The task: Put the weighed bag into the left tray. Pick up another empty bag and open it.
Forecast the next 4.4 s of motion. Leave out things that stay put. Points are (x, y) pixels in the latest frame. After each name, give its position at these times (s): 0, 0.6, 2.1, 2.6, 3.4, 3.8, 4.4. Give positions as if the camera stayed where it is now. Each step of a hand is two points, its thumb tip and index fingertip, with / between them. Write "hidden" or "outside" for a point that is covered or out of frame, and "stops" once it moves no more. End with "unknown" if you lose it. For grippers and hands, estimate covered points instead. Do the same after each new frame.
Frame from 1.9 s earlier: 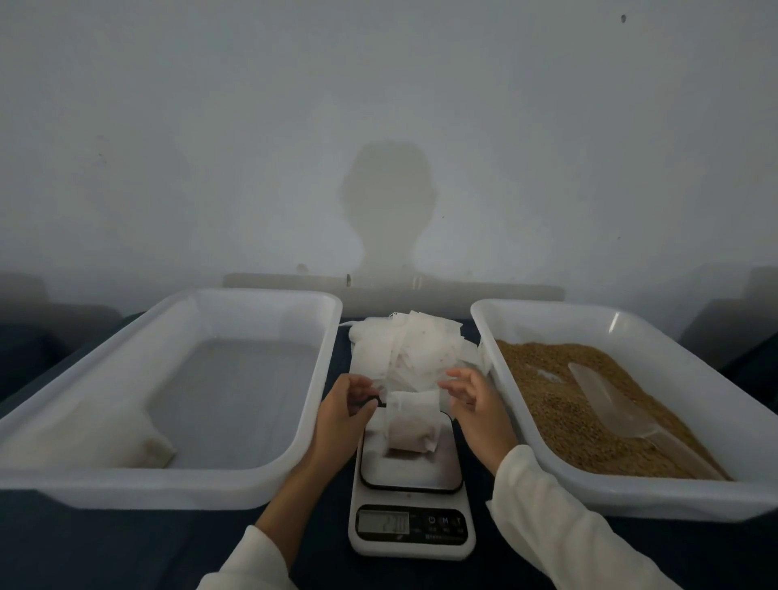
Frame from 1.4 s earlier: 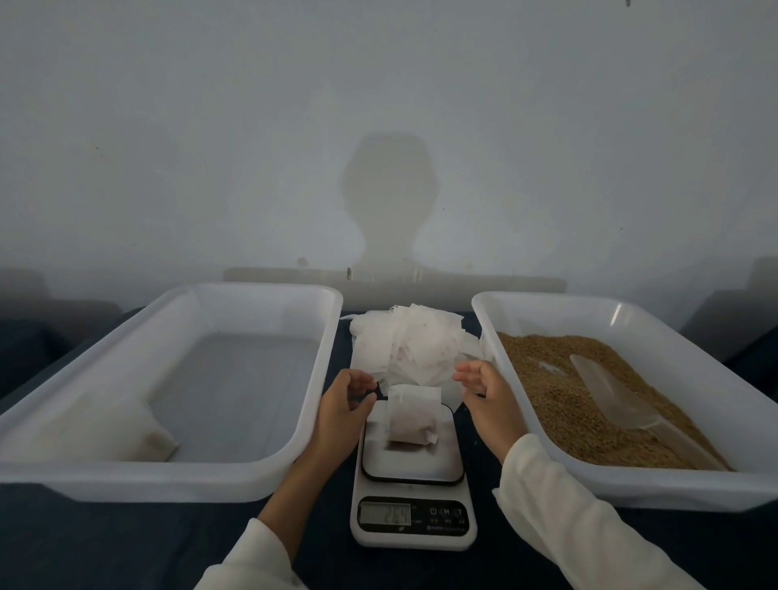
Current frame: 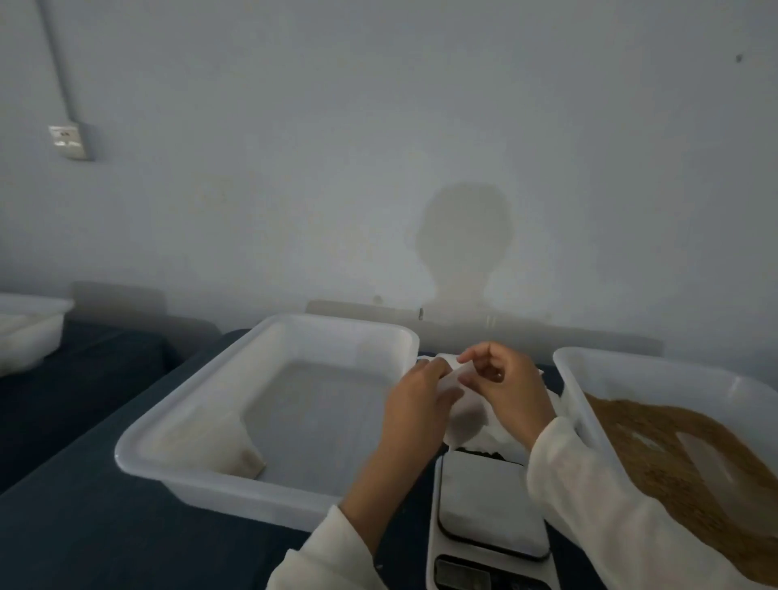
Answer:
small white drawstring bag: (462, 408) (254, 448) (240, 453) (240, 453) hidden hidden hidden
small white drawstring bag: hidden hidden hidden (473, 374) (760, 469) (765, 490) (753, 503)
left hand: (449, 379)/(442, 381) (258, 430)/(257, 421) (406, 391)/(400, 383) (411, 379)/(409, 371) (717, 450)/(716, 461) (746, 483)/(747, 482) (744, 468)/(745, 481)
right hand: (450, 374)/(449, 363) (277, 453)/(269, 456) (452, 390)/(483, 379) (483, 363)/(488, 366) outside/(756, 451) (751, 444)/(774, 480) (737, 458)/(718, 467)

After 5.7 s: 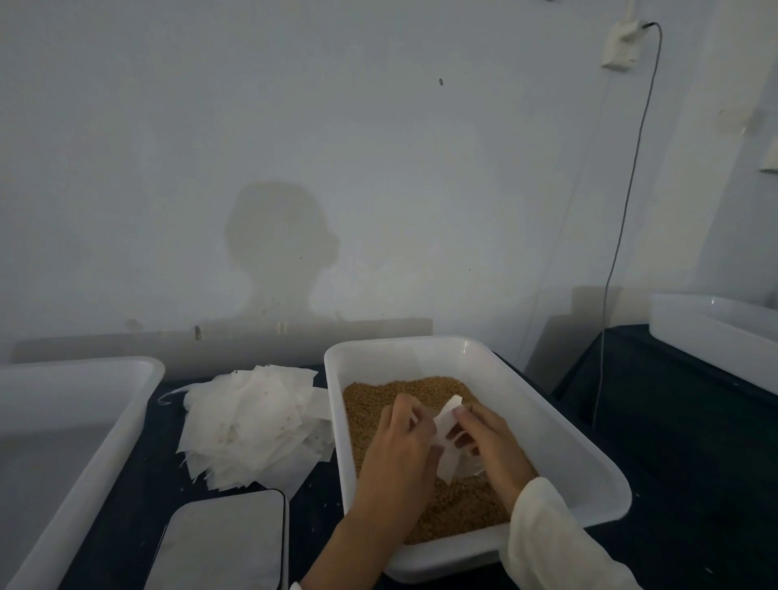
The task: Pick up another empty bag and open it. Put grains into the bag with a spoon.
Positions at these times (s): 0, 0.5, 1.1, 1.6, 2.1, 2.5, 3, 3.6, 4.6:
small white drawstring bag: (451, 440) (426, 458) (377, 430) (378, 434) (409, 442) (415, 450) (413, 455) (404, 435) (408, 444)
clear plastic scoop: hidden (460, 440) (476, 422) (481, 458) (492, 417) (489, 403) (472, 385) (487, 467) (469, 389)
left hand: (446, 440)/(441, 427) (419, 434)/(419, 421) (378, 432)/(381, 417) (378, 444)/(378, 437) (414, 424)/(421, 420) (428, 437)/(427, 436) (427, 424)/(425, 427) (394, 405)/(402, 406) (409, 413)/(415, 415)
right hand: (451, 410)/(443, 427) (449, 451)/(468, 443) (511, 426)/(515, 425) (498, 447)/(497, 447) (532, 427)/(522, 417) (517, 398)/(523, 400) (491, 363)/(484, 356) (502, 446)/(494, 431) (495, 380)/(488, 366)

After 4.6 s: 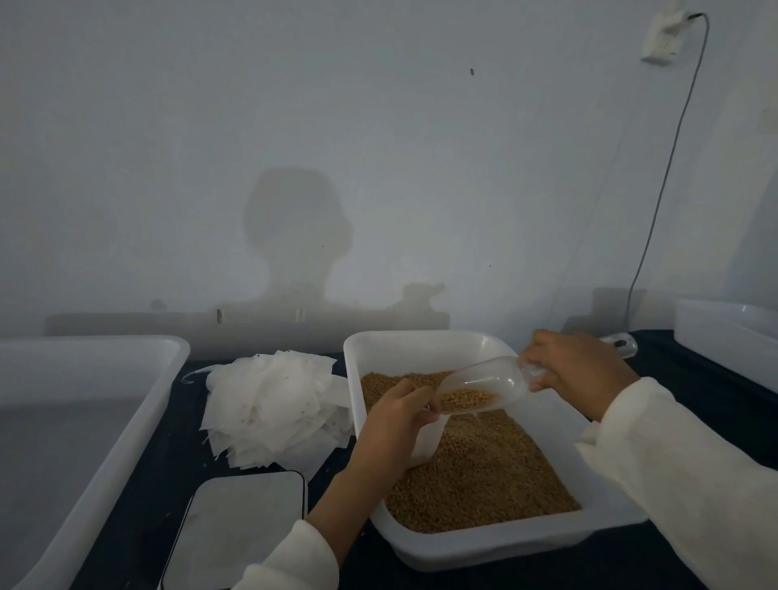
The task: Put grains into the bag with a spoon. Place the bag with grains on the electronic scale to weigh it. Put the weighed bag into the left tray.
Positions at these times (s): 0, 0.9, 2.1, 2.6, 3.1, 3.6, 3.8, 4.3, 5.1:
small white drawstring bag: (428, 435) (426, 430) (265, 474) (250, 494) (249, 498) (249, 498) (249, 498) (261, 492) outside
clear plastic scoop: (492, 384) (497, 422) (476, 438) stops
left hand: (430, 405)/(436, 407) (415, 397)/(420, 405) (252, 473)/(230, 490) (235, 484)/(222, 466) (199, 496)/(193, 472) (199, 496)/(195, 477) (216, 477)/(211, 461) (261, 455)/(252, 438) outside
right hand: (518, 377)/(511, 363) (522, 427)/(523, 430) (289, 446)/(284, 448) (277, 469)/(277, 454) (293, 480)/(288, 455) (299, 478)/(288, 461) (303, 465)/(291, 450) (277, 456)/(283, 437) outside

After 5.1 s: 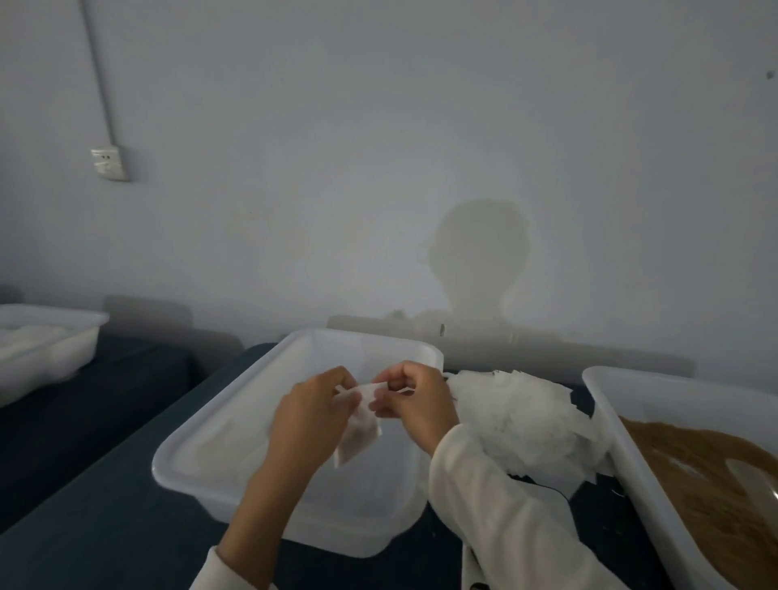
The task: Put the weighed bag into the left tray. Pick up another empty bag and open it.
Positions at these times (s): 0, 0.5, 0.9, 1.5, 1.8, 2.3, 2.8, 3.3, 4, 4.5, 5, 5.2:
small white drawstring bag: (360, 425) (292, 473) (287, 470) (287, 470) (287, 470) (287, 470) (287, 470) hidden hidden hidden hidden hidden
small white drawstring bag: hidden hidden hidden hidden hidden (561, 376) (750, 490) outside outside outside outside outside
left hand: (350, 388)/(351, 397) (292, 436)/(289, 434) (279, 415)/(283, 411) (431, 408)/(433, 409) (433, 409)/(433, 408) (481, 414)/(487, 411) (743, 477)/(740, 480) outside outside outside outside outside
right hand: (377, 394)/(373, 388) (311, 448)/(299, 447) (346, 417)/(341, 394) (510, 426)/(532, 407) (525, 433)/(531, 408) (590, 360)/(586, 378) (759, 477)/(737, 468) outside/(754, 499) outside/(745, 481) outside/(749, 485) outside outside

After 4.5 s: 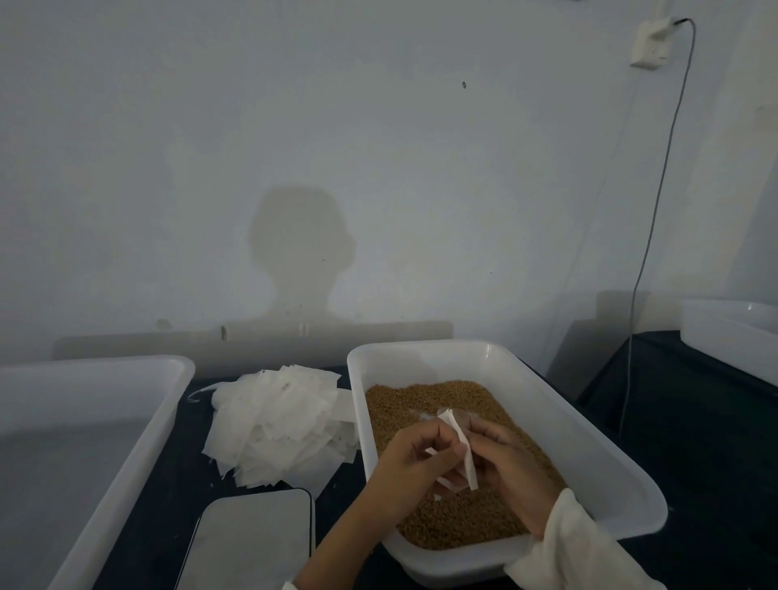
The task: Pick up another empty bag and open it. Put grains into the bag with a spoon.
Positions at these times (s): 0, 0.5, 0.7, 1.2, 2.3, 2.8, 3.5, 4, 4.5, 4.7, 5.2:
small white drawstring bag: (459, 450) (456, 453) (454, 455) (450, 445) (422, 431) (403, 427) (441, 431) (448, 447) (442, 466) (439, 461) (406, 408)
clear plastic scoop: hidden hidden hidden hidden (496, 424) (488, 474) (517, 420) (521, 402) (507, 386) (500, 383) (473, 445)
left hand: (462, 445)/(466, 457) (459, 449)/(463, 455) (459, 452)/(465, 459) (440, 444)/(434, 444) (418, 417)/(418, 407) (399, 404)/(408, 409) (447, 429)/(441, 424) (465, 437)/(463, 434) (457, 433)/(455, 436) (446, 424)/(445, 431) (403, 376)/(403, 386)
right hand: (460, 434)/(437, 431) (454, 437)/(460, 436) (457, 433)/(450, 438) (464, 442)/(474, 445) (529, 437)/(529, 432) (506, 456)/(495, 451) (562, 429)/(553, 421) (559, 396)/(557, 388) (534, 350)/(518, 345) (539, 351)/(523, 345) (494, 454)/(487, 426)

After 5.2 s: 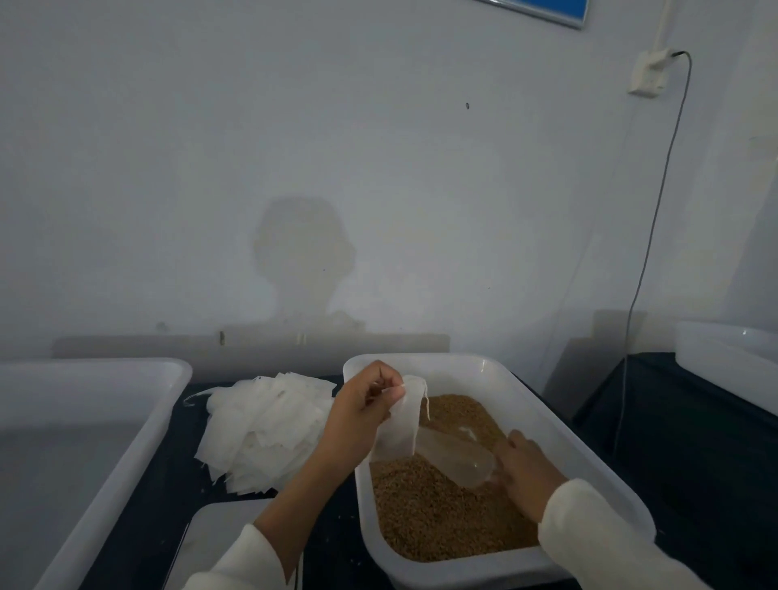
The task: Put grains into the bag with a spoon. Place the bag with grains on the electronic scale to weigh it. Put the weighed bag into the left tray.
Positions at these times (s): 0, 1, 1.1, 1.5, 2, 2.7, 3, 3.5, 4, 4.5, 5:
small white drawstring bag: (399, 420) (249, 498) (242, 505) (241, 523) (238, 529) (238, 529) (251, 522) (224, 499) outside outside outside
clear plastic scoop: (464, 460) (443, 470) stops
left hand: (397, 388)/(396, 397) (246, 492)/(240, 484) (237, 495)/(229, 492) (238, 508)/(230, 483) (201, 483)/(190, 459) (204, 491)/(201, 474) (236, 495)/(227, 471) (232, 457)/(216, 475) outside outside outside
right hand: (485, 469)/(479, 441) (253, 485)/(262, 474) (246, 490)/(258, 479) (252, 506)/(258, 485) (308, 473)/(295, 447) (313, 478)/(289, 458) (273, 483)/(275, 467) (221, 455)/(220, 443) outside outside (161, 414)/(135, 418)

